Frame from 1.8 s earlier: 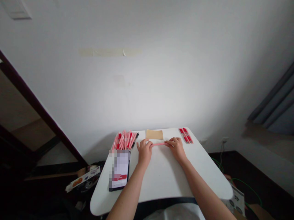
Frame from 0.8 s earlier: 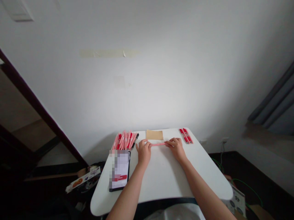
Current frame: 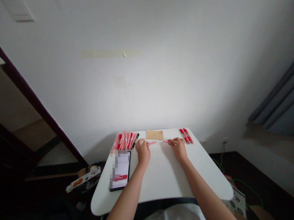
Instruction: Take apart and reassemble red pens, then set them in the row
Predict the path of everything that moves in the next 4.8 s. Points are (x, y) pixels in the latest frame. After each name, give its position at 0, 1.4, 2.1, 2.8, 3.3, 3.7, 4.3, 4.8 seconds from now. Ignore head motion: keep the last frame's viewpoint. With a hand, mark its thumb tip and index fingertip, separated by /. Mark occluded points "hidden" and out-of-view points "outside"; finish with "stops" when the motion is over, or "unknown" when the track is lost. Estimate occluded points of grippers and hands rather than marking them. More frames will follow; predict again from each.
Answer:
translucent red pen barrel: (167, 142) (168, 141) (167, 141) (163, 145) stops
white pen refill: (159, 142) (151, 138) stops
left hand: (147, 144)/(149, 144) (147, 145)/(146, 146) (149, 146)/(147, 147) (155, 149)/(155, 146) (156, 150)/(157, 148) stops
right hand: (170, 141)/(167, 140) (170, 141)/(169, 141) (170, 141)/(169, 140) (165, 146)/(163, 144) (164, 148)/(161, 146) (164, 148)/(161, 146) (164, 146)/(164, 145) (165, 146)/(164, 145)

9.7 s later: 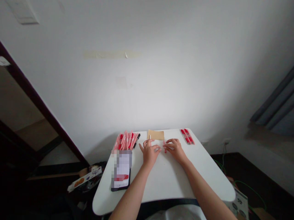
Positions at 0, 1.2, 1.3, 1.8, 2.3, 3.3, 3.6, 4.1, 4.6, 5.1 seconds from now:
pink pen grip section: hidden hidden hidden hidden hidden (151, 145) (150, 145) (150, 144) (156, 144) (159, 146)
white pen refill: (150, 137) (150, 137) (150, 137) (150, 137) (150, 137) (150, 137) (151, 138) (151, 138) (161, 139) (164, 144)
left hand: (160, 150)/(160, 148) (158, 149)/(158, 149) (158, 150)/(158, 149) (159, 150)/(158, 149) (160, 150)/(159, 149) (151, 146)/(151, 145) (150, 146)/(149, 147) (149, 145)/(149, 147) (154, 145)/(154, 146) (156, 147)/(156, 146)

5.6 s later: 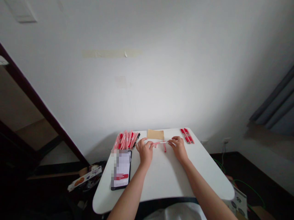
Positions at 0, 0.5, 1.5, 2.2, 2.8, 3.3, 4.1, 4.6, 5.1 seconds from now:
pink pen grip section: (155, 144) (154, 143) (148, 143) (149, 143) hidden hidden hidden hidden hidden

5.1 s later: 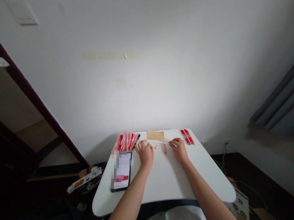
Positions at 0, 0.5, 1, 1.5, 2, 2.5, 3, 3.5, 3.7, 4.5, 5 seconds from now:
white pen refill: (162, 143) (162, 143) (161, 145) (161, 145) (154, 143) stops
left hand: (151, 147)/(152, 147) (151, 147)/(152, 147) (156, 148)/(156, 146) (156, 147)/(156, 147) (150, 147)/(151, 148) (153, 149)/(152, 149) (153, 149)/(152, 149) (146, 144)/(146, 141) (144, 145)/(145, 142) stops
right hand: (170, 142)/(168, 143) (170, 142)/(168, 143) (168, 144)/(166, 144) (169, 143)/(166, 143) (170, 143)/(168, 141) (171, 144)/(168, 142) (171, 144)/(168, 142) (172, 144)/(169, 142) (172, 144)/(169, 143) (171, 145)/(168, 144) (162, 148)/(160, 144)

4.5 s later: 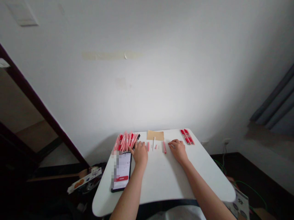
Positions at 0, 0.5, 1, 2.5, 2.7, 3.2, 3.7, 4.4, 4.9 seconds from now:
left hand: (144, 147)/(146, 144) (145, 147)/(146, 143) (145, 146)/(146, 143) (156, 150)/(157, 147) (156, 149)/(157, 147) (157, 148)/(157, 149) (157, 147)/(157, 147) (159, 148)/(160, 147) (159, 148)/(160, 148)
right hand: (170, 145)/(168, 144) (161, 148)/(160, 144) (161, 149)/(159, 145) (170, 146)/(169, 142) (171, 145)/(168, 142) (172, 146)/(168, 146) (169, 144)/(166, 143) (166, 146)/(163, 145) (165, 147)/(163, 146)

